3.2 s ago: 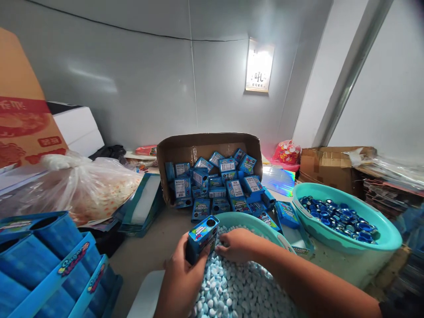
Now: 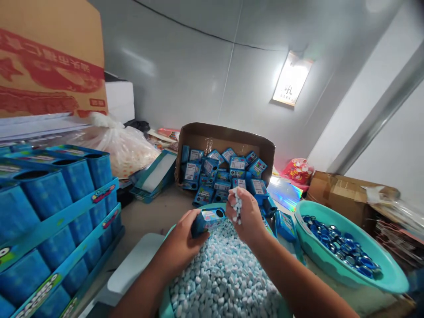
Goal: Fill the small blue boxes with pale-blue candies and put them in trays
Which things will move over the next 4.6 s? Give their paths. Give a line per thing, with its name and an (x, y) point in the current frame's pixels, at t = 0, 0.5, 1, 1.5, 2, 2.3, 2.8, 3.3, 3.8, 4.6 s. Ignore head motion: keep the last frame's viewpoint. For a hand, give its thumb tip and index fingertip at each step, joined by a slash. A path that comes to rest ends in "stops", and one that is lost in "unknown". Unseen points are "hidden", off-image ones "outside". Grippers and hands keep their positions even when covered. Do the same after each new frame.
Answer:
handful of pale-blue candies: (237, 205) (227, 196) (229, 195) (228, 197) (228, 199) (228, 199) (228, 201) (229, 198) (229, 199) (226, 201)
right hand: (234, 188)/(229, 194) (230, 179)/(224, 185) (230, 181)/(224, 189) (229, 182)/(224, 189) (229, 182)/(224, 190) (229, 183)/(225, 192) (229, 183)/(225, 194) (230, 184)/(226, 195) (230, 185)/(225, 195) (230, 186)/(226, 199)

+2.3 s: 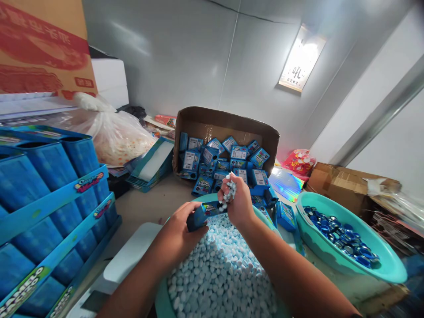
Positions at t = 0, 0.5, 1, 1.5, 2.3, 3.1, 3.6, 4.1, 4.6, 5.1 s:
small blue candy box: (204, 215) (204, 215) (204, 216) (204, 215) (203, 215) (204, 212) (203, 210) (203, 210) (202, 209) (198, 208)
left hand: (205, 225)/(206, 208) (203, 225)/(205, 207) (204, 225)/(207, 208) (205, 225)/(207, 207) (205, 225)/(205, 208) (205, 223)/(204, 207) (205, 221)/(202, 205) (204, 220)/(201, 203) (203, 219)/(199, 204) (201, 216)/(196, 200)
right hand: (230, 173)/(226, 182) (230, 173)/(226, 185) (232, 174)/(227, 186) (232, 175)/(226, 186) (231, 176)/(227, 190) (238, 171)/(226, 192) (234, 172)/(217, 193) (235, 172)/(208, 182) (229, 176)/(201, 198) (217, 179)/(204, 190)

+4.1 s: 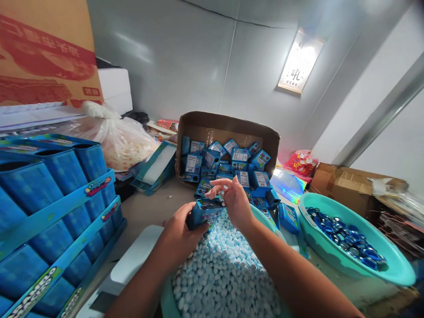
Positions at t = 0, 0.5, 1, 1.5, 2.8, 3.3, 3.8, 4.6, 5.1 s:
small blue candy box: (205, 212) (205, 211) (201, 210) (201, 211) (199, 210) hidden hidden (196, 212) (197, 212)
right hand: (236, 174)/(211, 184) (231, 178)/(204, 199) (219, 180)/(206, 191) (212, 191)/(216, 202) (208, 192)/(211, 203) (203, 193)/(206, 194) (212, 185)/(216, 196) (201, 214)/(201, 194) (222, 188)/(222, 195)

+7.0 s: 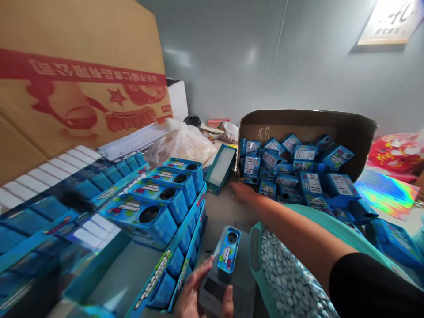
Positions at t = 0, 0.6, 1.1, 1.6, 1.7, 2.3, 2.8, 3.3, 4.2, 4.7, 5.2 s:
small blue candy box: (229, 253) (229, 253) (229, 253) (229, 253) (229, 252) (234, 245) stops
left hand: (226, 284)/(201, 266) (212, 286)/(197, 281) outside (229, 282)/(205, 269) (234, 268)/(212, 249) (235, 257)/(214, 231) outside outside/(189, 317) outside/(181, 315) outside/(183, 313) outside/(185, 313)
right hand: (230, 194)/(230, 188) (225, 194)/(224, 193) (305, 260)/(298, 269) (306, 272)/(299, 271) (308, 269)/(305, 275) (320, 269)/(315, 275) (305, 241)/(306, 251) (249, 233)/(242, 236) (292, 260)/(282, 248) (308, 257)/(306, 264) unknown

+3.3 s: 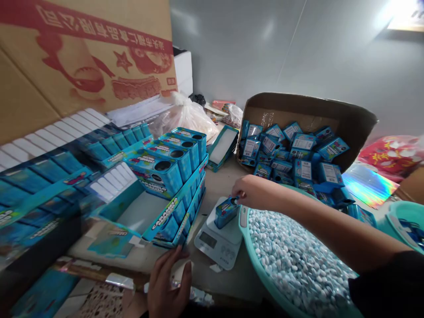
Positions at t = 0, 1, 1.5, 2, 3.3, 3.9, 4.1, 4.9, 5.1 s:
right hand: (241, 200)/(234, 202) (273, 225)/(266, 216) (286, 223)/(283, 228) unknown

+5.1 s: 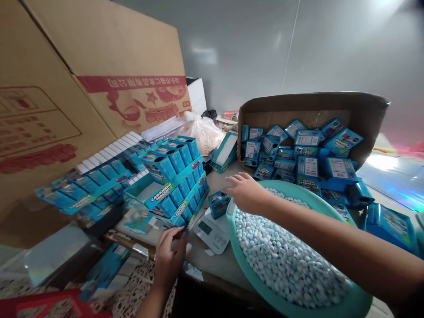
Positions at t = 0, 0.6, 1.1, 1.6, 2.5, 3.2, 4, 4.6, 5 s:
left hand: (184, 233)/(184, 228) (212, 248)/(218, 245) (292, 274)/(286, 270) (300, 273)/(302, 265) (224, 192)/(228, 190) (227, 197)/(224, 191) (284, 266)/(285, 265) (241, 203)/(245, 204) (228, 190)/(232, 189)
right hand: (233, 198)/(221, 194) (268, 211)/(257, 201) (273, 208)/(270, 208) (272, 208)/(271, 209) (271, 209)/(268, 206) (274, 210)/(267, 204) stops

